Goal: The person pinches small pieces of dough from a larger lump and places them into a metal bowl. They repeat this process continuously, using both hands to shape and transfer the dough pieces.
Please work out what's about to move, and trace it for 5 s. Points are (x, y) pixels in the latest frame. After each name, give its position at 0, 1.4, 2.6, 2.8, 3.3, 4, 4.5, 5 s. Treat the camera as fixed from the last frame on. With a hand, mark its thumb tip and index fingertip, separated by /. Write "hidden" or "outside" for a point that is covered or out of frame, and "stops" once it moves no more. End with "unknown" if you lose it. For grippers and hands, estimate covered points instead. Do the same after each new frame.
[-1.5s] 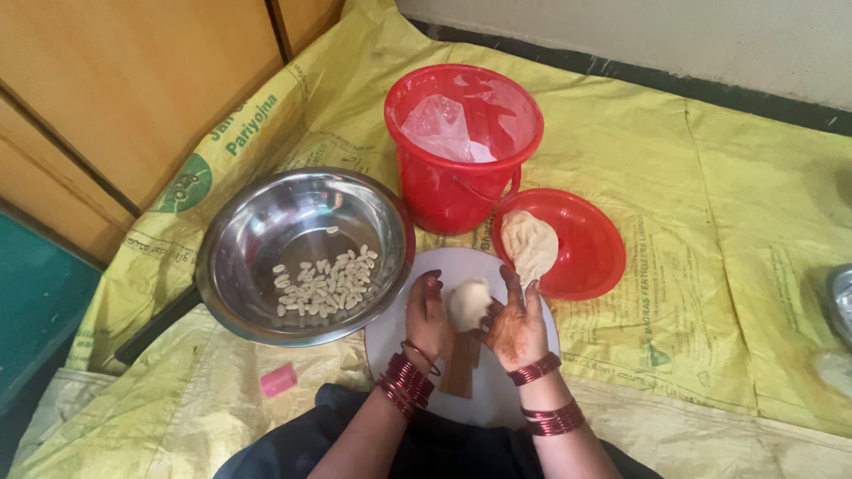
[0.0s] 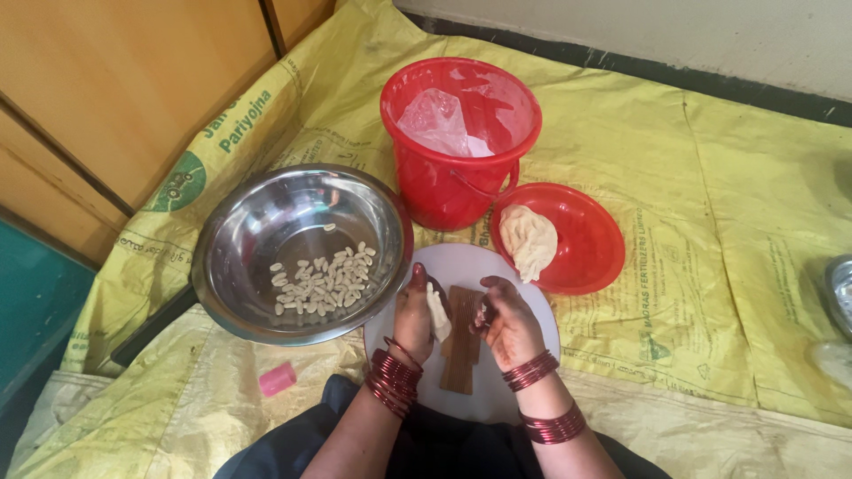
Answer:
hand-sized piece of pale dough: (438, 313) (439, 307) (470, 324) (538, 342) (503, 328) (456, 309) (453, 322) (450, 333)
left hand: (416, 267)/(435, 292) (409, 267)/(416, 258) (449, 321)/(452, 274) (526, 379)/(518, 323) (407, 295)/(384, 257) (432, 277)/(473, 286) (473, 375)/(484, 324) (464, 353)/(450, 329)
right hand: (496, 286)/(485, 283) (451, 317)/(437, 292) (505, 298)/(464, 277) (553, 273)/(508, 253) (450, 320)/(424, 305) (506, 293)/(489, 263) (465, 371)/(435, 297) (452, 340)/(450, 318)

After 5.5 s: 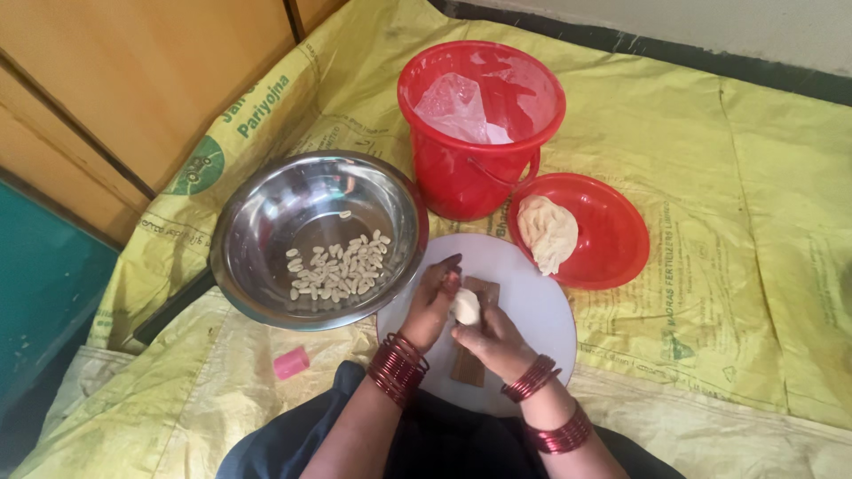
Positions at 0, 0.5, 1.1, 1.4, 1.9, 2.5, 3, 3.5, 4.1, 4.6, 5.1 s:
hand-sized piece of pale dough: (465, 307) (475, 310) (502, 342) (506, 340) (515, 336) (479, 297) (493, 310) (496, 331) (482, 297) (449, 297) (443, 308)
left hand: (456, 276)/(462, 261) (493, 312)/(502, 309) (476, 325)/(514, 332) (518, 378)/(520, 374) (516, 349)/(507, 343) (513, 333)/(494, 279) (506, 311)/(519, 325) (423, 285)/(454, 272) (447, 277)/(472, 269) (411, 268)/(457, 284) (397, 280)/(426, 258)
right hand: (454, 328)/(459, 299) (490, 294)/(494, 269) (525, 279)/(480, 283) (475, 330)/(460, 310) (554, 278)/(516, 280) (569, 269)/(525, 252) (556, 272)/(505, 274) (516, 284)/(500, 282) (565, 273)/(519, 246) (571, 267)/(522, 254) (474, 327)/(455, 279)

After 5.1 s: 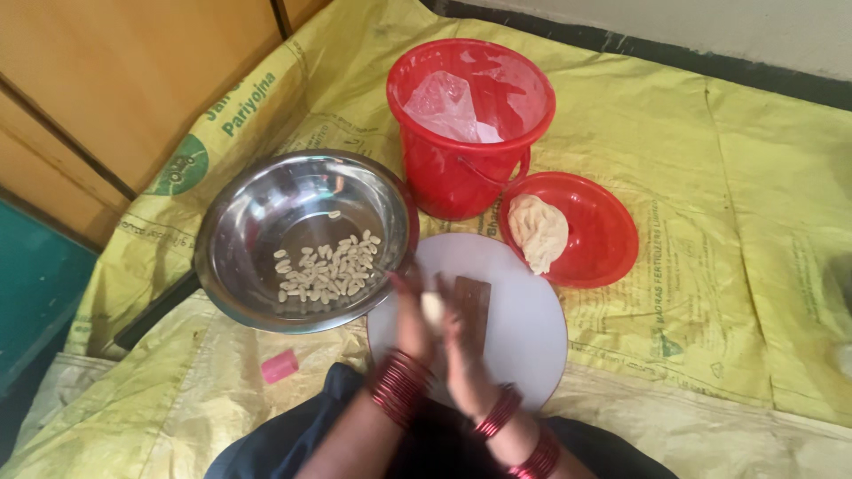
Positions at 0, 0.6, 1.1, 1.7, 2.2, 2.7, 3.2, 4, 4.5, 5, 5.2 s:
hand-sized piece of pale dough: (431, 309) (532, 330) (473, 333) (405, 336) (512, 341) hidden hidden (477, 327) (431, 336) (431, 344) (427, 348)
left hand: (384, 281)/(414, 258) (506, 358)/(505, 297) (435, 300)/(429, 252) (367, 268)/(377, 237) (511, 361)/(491, 295) (464, 315)/(450, 260) (449, 303)/(455, 256) (472, 336)/(463, 272) (409, 259)/(437, 251) (464, 311)/(462, 330) (465, 316)/(463, 331)
right hand: (461, 327)/(443, 280) (564, 264)/(509, 245) (476, 298)/(441, 282) (438, 352)/(411, 310) (568, 288)/(501, 251) (509, 312)/(473, 263) (487, 318)/(451, 285) (518, 290)/(467, 260) (436, 326)/(429, 314) (475, 326)/(469, 297) (473, 324)/(468, 308)

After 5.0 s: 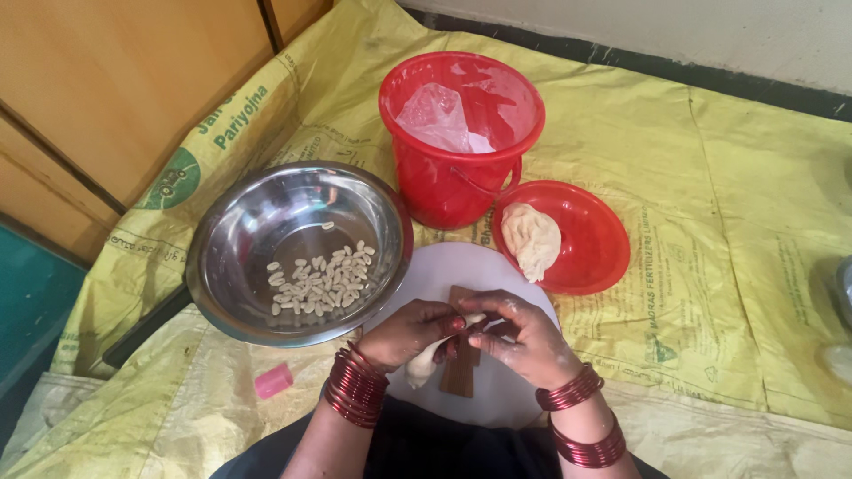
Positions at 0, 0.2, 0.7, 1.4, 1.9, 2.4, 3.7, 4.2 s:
hand-sized piece of pale dough: (429, 357) (425, 360) (419, 355) (408, 314) (404, 331) (406, 360) (426, 315) (431, 290)
flat brown wooden paddle: (461, 346) (461, 346) (461, 346) (455, 339) (503, 327) (501, 313) stops
left hand: (461, 323)/(459, 341) (462, 327)/(460, 342) (455, 320)/(456, 338) (428, 289)/(428, 287) (430, 297)/(431, 307) (446, 316)/(446, 330) (425, 278)/(429, 254) (351, 273)/(399, 255)
right hand: (472, 337)/(465, 309) (470, 335)/(464, 320) (464, 334)/(460, 312) (441, 365)/(439, 329) (485, 337)/(483, 317) (448, 323)/(448, 312) (480, 316)/(474, 301) (414, 349)/(419, 288)

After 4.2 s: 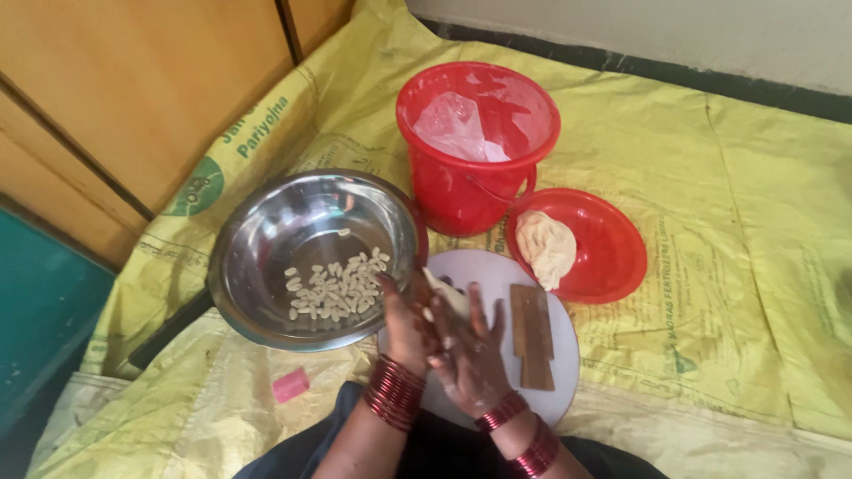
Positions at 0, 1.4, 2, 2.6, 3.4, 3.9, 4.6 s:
hand-sized piece of pale dough: (449, 294) (445, 333) (442, 340) (427, 315) (462, 301) (461, 304) (447, 333)
left hand: (370, 276)/(416, 258) (439, 276)/(446, 260) (468, 306)/(472, 317) (424, 273)/(428, 261) (402, 271)/(452, 261) (405, 275)/(448, 265) (434, 271)/(442, 257)
right hand: (434, 352)/(440, 292) (463, 319)/(455, 302) (478, 320)/(474, 300) (488, 315)/(477, 307) (447, 342)/(451, 287) (445, 328)/(441, 299) (467, 326)/(468, 303)

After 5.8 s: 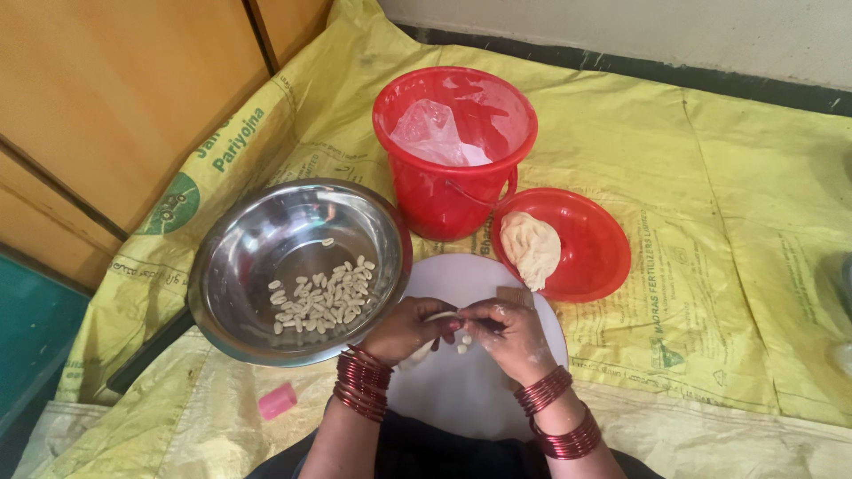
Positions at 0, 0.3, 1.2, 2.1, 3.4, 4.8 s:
hand-sized piece of pale dough: (426, 342) (443, 309) (438, 296) (414, 296) (412, 312) (434, 343)
left hand: (457, 322)/(461, 324) (457, 309)/(458, 301) (361, 275)/(419, 251) (329, 268)/(383, 241) (409, 292)/(413, 259) (459, 319)/(468, 310)
right hand: (465, 326)/(463, 315) (477, 317)/(476, 309) (420, 345)/(419, 319) (405, 387)/(388, 324) (488, 309)/(483, 296) (464, 325)/(463, 310)

